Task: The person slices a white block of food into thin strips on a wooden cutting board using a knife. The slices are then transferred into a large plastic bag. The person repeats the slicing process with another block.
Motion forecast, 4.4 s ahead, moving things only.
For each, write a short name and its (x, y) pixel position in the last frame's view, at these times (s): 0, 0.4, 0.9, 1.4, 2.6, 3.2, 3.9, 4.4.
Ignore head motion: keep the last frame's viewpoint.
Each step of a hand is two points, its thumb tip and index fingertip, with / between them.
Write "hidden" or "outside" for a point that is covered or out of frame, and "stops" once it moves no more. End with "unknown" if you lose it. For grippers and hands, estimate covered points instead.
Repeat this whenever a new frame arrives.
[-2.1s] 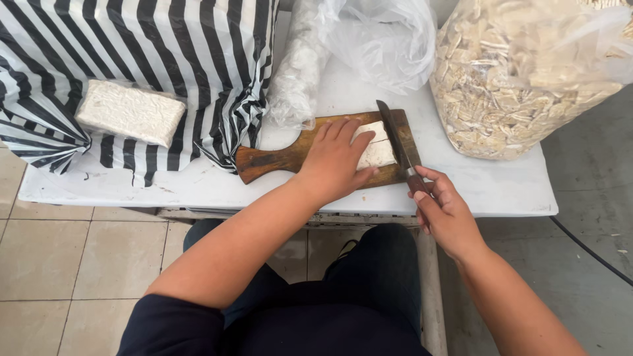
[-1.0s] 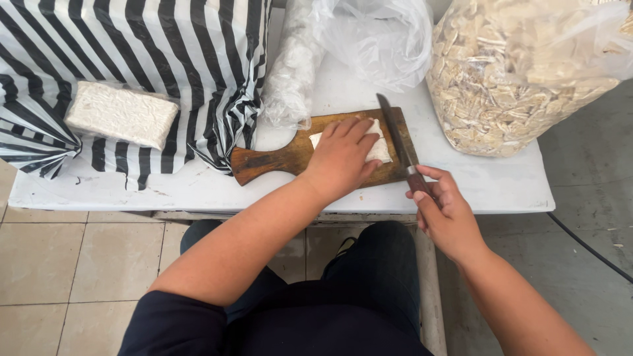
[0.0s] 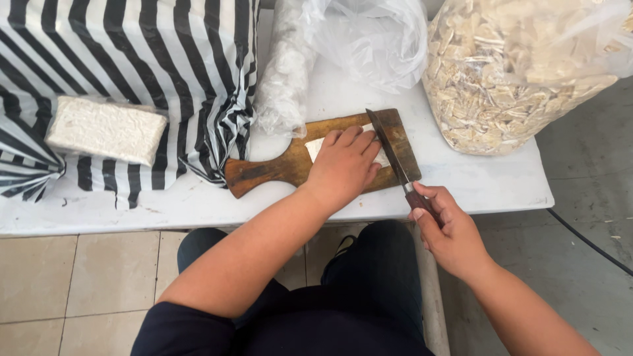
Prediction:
knife with wooden handle: (397, 166) (388, 153) (397, 160) (399, 170) (399, 170) (389, 151) (392, 167) (397, 160)
right hand: (416, 214)/(412, 187) (403, 195)/(399, 173) (412, 200)/(410, 176) (418, 216)/(414, 189) (419, 216)/(415, 188) (407, 190)/(403, 166) (408, 210)/(404, 186) (417, 204)/(414, 176)

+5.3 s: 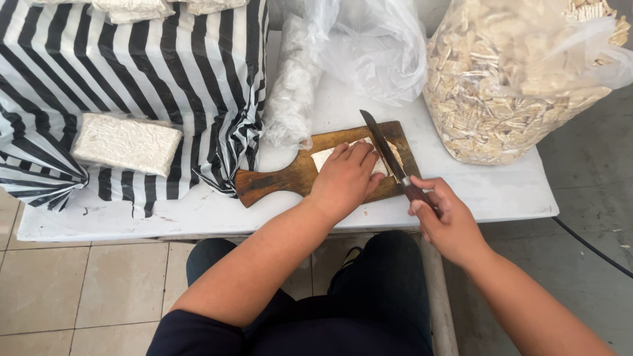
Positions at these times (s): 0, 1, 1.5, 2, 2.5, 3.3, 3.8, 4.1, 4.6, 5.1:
knife with wooden handle: (396, 166) (395, 175) (395, 176) (394, 182) (389, 165) (381, 165) (394, 179) (384, 174) (390, 175) (382, 176)
right hand: (416, 207)/(412, 182) (418, 217)/(412, 190) (417, 219)/(413, 193) (416, 225)/(410, 198) (410, 204)/(406, 179) (401, 202)/(395, 179) (416, 221)/(409, 194) (402, 212)/(397, 190) (413, 214)/(406, 189) (400, 215)/(394, 190)

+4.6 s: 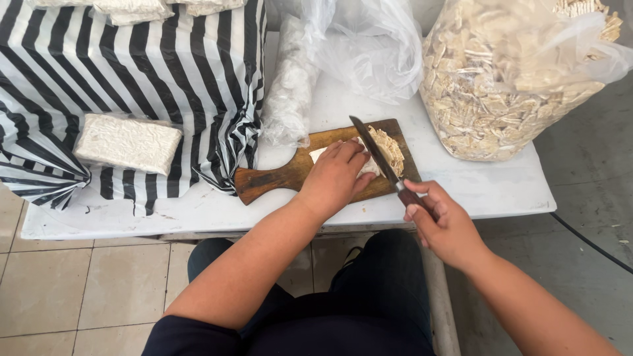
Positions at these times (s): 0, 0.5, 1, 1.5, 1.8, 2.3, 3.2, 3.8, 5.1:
knife with wooden handle: (389, 171) (380, 173) (390, 172) (378, 171) (380, 163) (382, 163) (372, 159) (385, 180) (371, 163)
right hand: (411, 210)/(405, 186) (398, 211)/(393, 187) (411, 212)/(404, 186) (395, 209)/(389, 185) (401, 201)/(396, 177) (401, 201)/(397, 177) (391, 194)/(386, 173) (409, 220)/(400, 195) (390, 200)/(383, 178)

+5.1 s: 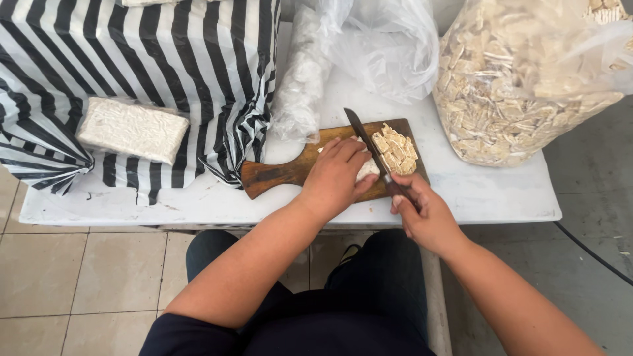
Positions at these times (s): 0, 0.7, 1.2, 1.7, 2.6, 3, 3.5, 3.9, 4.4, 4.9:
knife with wooden handle: (379, 162) (393, 183) (379, 163) (391, 183) (388, 180) (380, 178) (384, 171) (383, 180) (379, 161) (378, 178)
right hand: (397, 201)/(391, 178) (417, 225)/(409, 199) (398, 198)/(394, 176) (414, 224)/(406, 198) (411, 222)/(405, 196) (401, 219)/(395, 193) (407, 212)/(402, 186) (406, 221)/(399, 195) (399, 200)/(394, 177) (399, 219)/(393, 194)

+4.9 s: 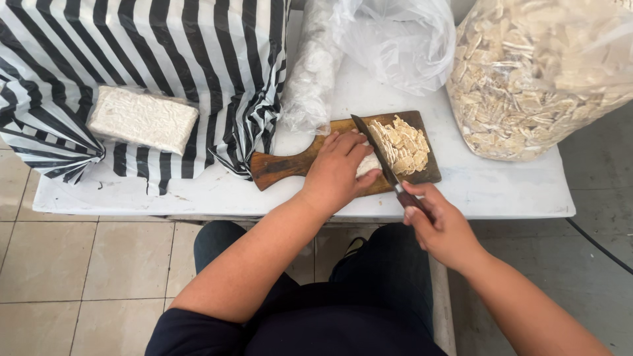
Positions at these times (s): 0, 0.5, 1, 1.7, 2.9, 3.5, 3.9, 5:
knife with wooden handle: (388, 171) (388, 170) (396, 175) (379, 157) (389, 157) (380, 161) (388, 163) (385, 169)
right hand: (408, 213)/(403, 187) (407, 211)/(403, 184) (418, 218)/(412, 191) (399, 195)/(395, 170) (410, 200)/(406, 174) (399, 202)/(393, 177) (411, 204)/(406, 179) (405, 206)/(398, 180)

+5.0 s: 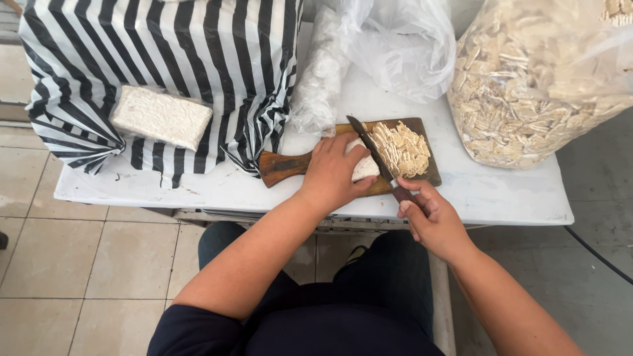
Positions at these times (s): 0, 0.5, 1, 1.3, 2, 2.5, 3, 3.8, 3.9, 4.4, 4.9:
knife with wooden handle: (385, 170) (394, 175) (397, 184) (387, 179) (392, 172) (382, 174) (385, 166) (377, 165) (381, 163) (391, 181) (376, 162)
right hand: (404, 206)/(398, 181) (415, 214)/(411, 189) (420, 225)/(413, 200) (409, 220)/(401, 192) (415, 213)/(408, 186) (402, 212)/(394, 187) (407, 205)/(400, 180) (397, 202)/(390, 176) (397, 201)/(394, 174) (416, 223)/(409, 195) (395, 199)/(390, 173)

